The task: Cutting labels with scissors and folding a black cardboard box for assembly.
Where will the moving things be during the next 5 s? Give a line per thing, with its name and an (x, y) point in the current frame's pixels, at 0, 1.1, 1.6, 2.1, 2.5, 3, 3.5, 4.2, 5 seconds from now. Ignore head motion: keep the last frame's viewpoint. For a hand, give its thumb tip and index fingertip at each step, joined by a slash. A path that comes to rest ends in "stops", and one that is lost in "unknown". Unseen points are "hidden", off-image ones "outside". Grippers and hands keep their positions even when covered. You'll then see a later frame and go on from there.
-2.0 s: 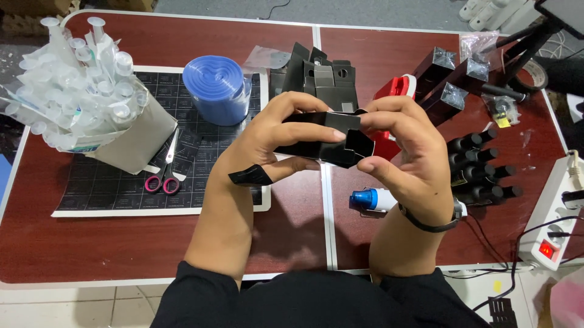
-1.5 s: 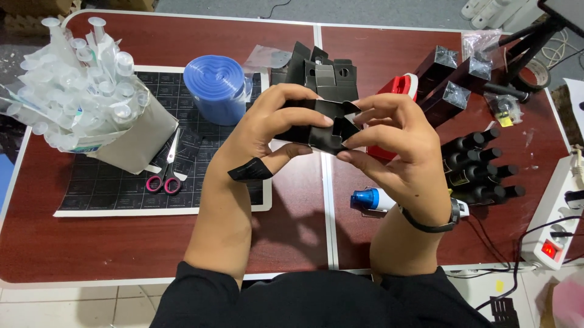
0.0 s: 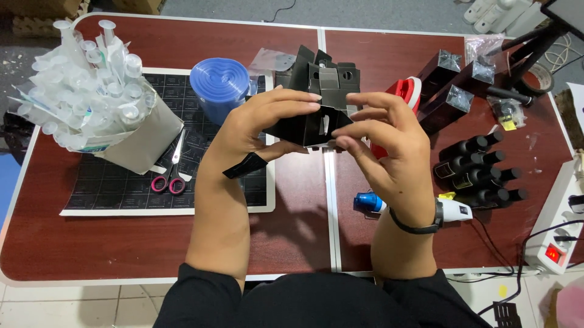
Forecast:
left hand: (307, 144)/(316, 107) (314, 134)/(325, 128) (310, 139)/(320, 115) (312, 148)/(320, 113) (314, 150)/(318, 113) (319, 151)/(327, 118) (312, 155)/(314, 96) (305, 135)/(305, 101) (308, 127)/(313, 102)
right hand: (341, 135)/(337, 134) (344, 131)/(340, 136) (341, 125)/(343, 122) (351, 117)/(357, 104) (352, 123)/(343, 121) (354, 126)/(341, 129) (337, 143)/(342, 118) (331, 124)/(339, 108) (331, 121)/(341, 111)

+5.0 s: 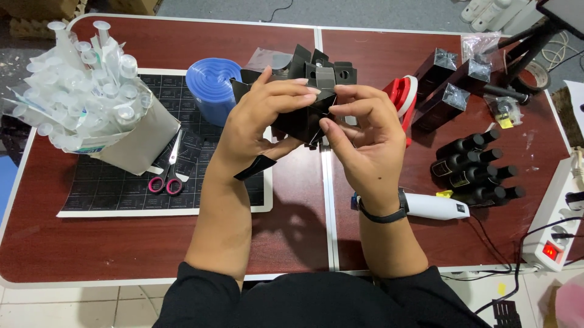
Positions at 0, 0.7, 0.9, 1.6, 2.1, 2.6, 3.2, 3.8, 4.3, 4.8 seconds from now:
black cardboard box: (292, 114) (292, 113) (293, 113) (289, 115) (294, 116) (287, 108) (302, 85) (298, 82) (283, 113) (298, 113)
left hand: (304, 127)/(307, 101) (307, 128)/(307, 104) (307, 128)/(308, 104) (304, 134)/(306, 124) (308, 135)/(307, 128) (300, 127)/(293, 88) (301, 129)/(292, 76) (253, 101)/(278, 77) (281, 132)/(278, 87) (297, 138)/(293, 97)
right hand: (326, 120)/(335, 110) (327, 120)/(333, 113) (327, 118)/(333, 114) (324, 122)/(338, 98) (324, 117)/(342, 97) (301, 133)/(310, 95) (313, 115)/(296, 98) (297, 121)/(286, 113) (301, 132)/(329, 68) (297, 143)/(311, 89)

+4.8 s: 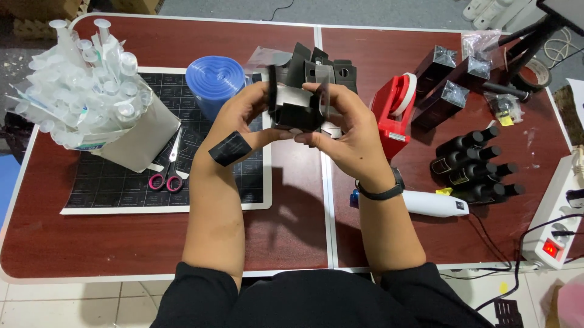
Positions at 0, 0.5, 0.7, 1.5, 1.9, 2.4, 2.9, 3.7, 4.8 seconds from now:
black cardboard box: (296, 109) (293, 124) (295, 130) (304, 105) (306, 118) (302, 148) (304, 154) (300, 145) (287, 151)
left hand: (295, 134)/(291, 93) (276, 108)/(290, 85) (298, 114)/(304, 109) (303, 125)/(265, 89) (299, 135)/(287, 97) (296, 155)/(310, 113) (299, 164)/(302, 119) (301, 144)/(282, 114) (303, 117)/(296, 127)
right hand: (294, 139)/(308, 85) (318, 107)/(331, 94) (319, 107)/(328, 96) (323, 118)/(326, 112) (316, 131)/(320, 115) (314, 162)/(310, 137) (315, 166)/(324, 137) (322, 134)/(320, 128) (334, 117)/(326, 117)

